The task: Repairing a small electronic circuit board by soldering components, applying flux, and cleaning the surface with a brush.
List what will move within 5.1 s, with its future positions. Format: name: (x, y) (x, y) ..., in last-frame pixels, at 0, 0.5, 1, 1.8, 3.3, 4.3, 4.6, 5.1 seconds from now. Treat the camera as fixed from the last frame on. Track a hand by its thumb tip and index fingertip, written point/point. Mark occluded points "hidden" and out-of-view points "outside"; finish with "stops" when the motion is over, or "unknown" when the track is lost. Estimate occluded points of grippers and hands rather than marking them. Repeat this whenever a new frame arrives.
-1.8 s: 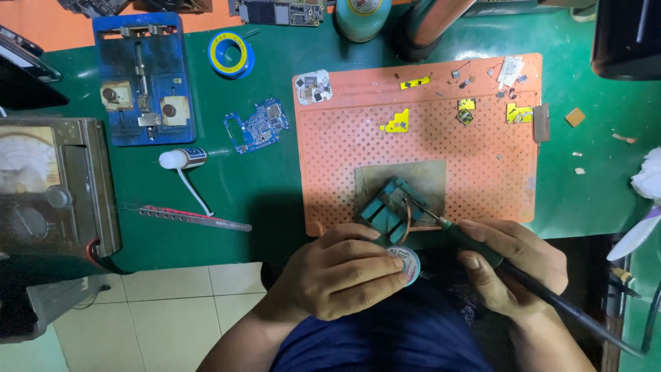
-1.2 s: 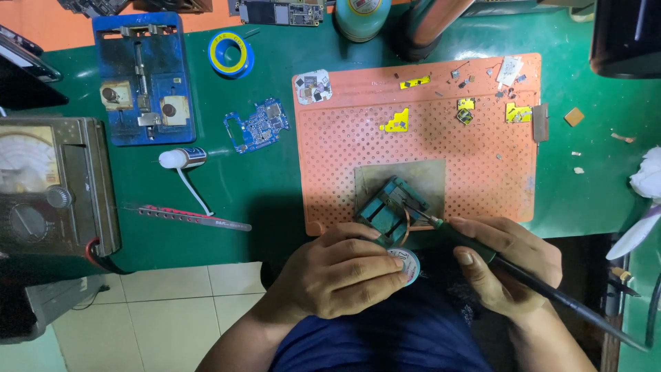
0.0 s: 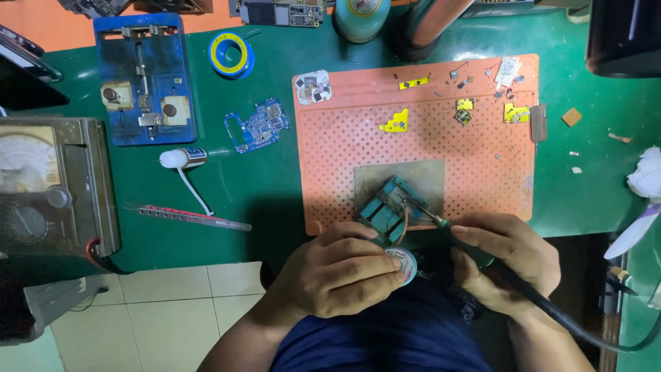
soldering iron with green grip: (478, 254) (471, 255) (473, 254) (469, 255) (466, 263) (462, 264) stops
right hand: (456, 252)/(457, 235) (449, 254)/(451, 239) (452, 253)/(453, 237) (449, 253)/(449, 238) (443, 258)/(443, 241) stops

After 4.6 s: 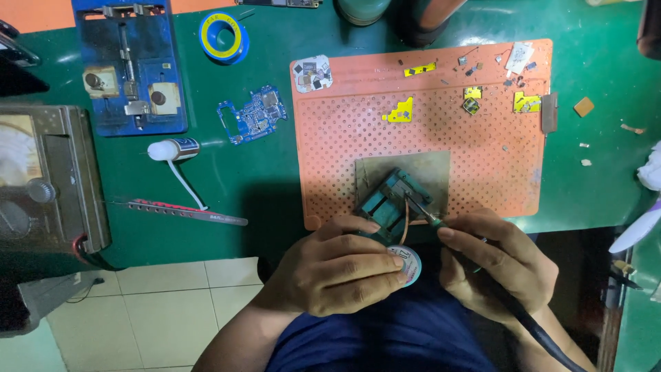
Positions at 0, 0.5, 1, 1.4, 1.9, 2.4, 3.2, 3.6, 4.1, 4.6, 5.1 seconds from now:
soldering iron with green grip: (467, 260) (467, 261) (470, 265) (467, 264) (477, 266) (485, 260) (471, 262) stops
right hand: (445, 252)/(445, 237) (444, 253)/(446, 235) (447, 254)/(449, 238) (448, 254)/(446, 239) (451, 256)/(454, 240) (459, 257)/(465, 238) (448, 256)/(448, 236) stops

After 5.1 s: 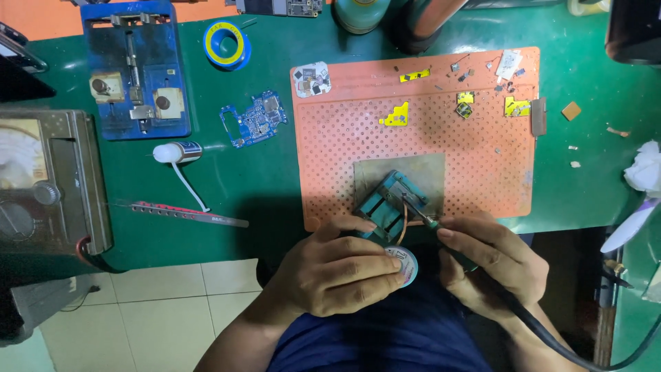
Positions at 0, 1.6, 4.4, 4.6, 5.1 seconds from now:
round spool of copper solder wick: (400, 266) (400, 267) (344, 247) (338, 234) (353, 242)
left hand: (403, 277)/(402, 281) (406, 277)/(400, 284) (346, 252)/(346, 259) (342, 243)/(342, 243) (357, 248)/(354, 250)

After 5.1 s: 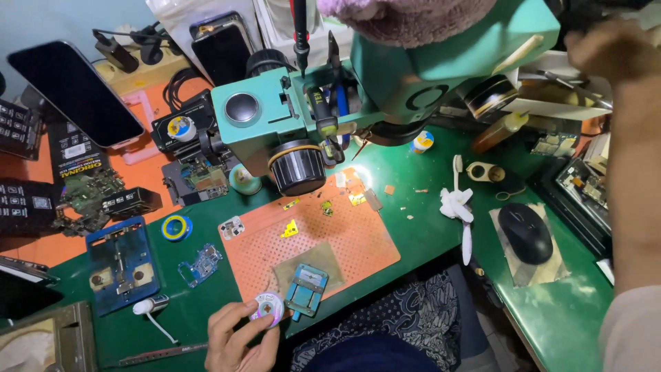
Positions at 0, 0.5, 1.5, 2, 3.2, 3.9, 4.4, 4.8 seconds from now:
round spool of copper solder wick: (266, 308) (308, 297) (418, 166) stops
purple and white toothbrush: (463, 211) (463, 211) hidden hidden (334, 293) (329, 295) (363, 281) (352, 295)
left hand: (278, 315)/(271, 314) (314, 305)/(313, 302) (306, 309)/(284, 285) (302, 311)/(260, 285) (293, 303)/(235, 290) (290, 303)/(238, 291) (288, 305)/(246, 297) (285, 303)/(247, 296)
right hand: (577, 29)/(611, 23) (572, 59)/(587, 57) unknown

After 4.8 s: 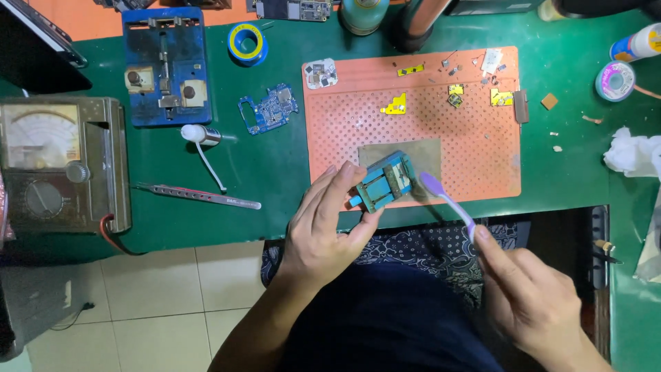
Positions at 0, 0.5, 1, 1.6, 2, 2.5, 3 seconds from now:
purple and white toothbrush: (465, 219) (590, 197) outside outside stops
crumpled white tissue: (633, 153) (633, 153) (633, 153) (451, 183) (399, 169) (425, 138) (409, 160)
left hand: (378, 198)/(349, 172) (381, 205)/(343, 154) (383, 209)/(352, 154) (386, 207)/(353, 154) (382, 205)/(353, 149) (381, 207)/(350, 147) (382, 207)/(350, 144)
right hand: (488, 262)/(478, 230) (588, 243)/(619, 210) outside (474, 189)/(467, 176) (419, 176)/(408, 176) (434, 142)/(430, 141) (412, 183)/(400, 178)

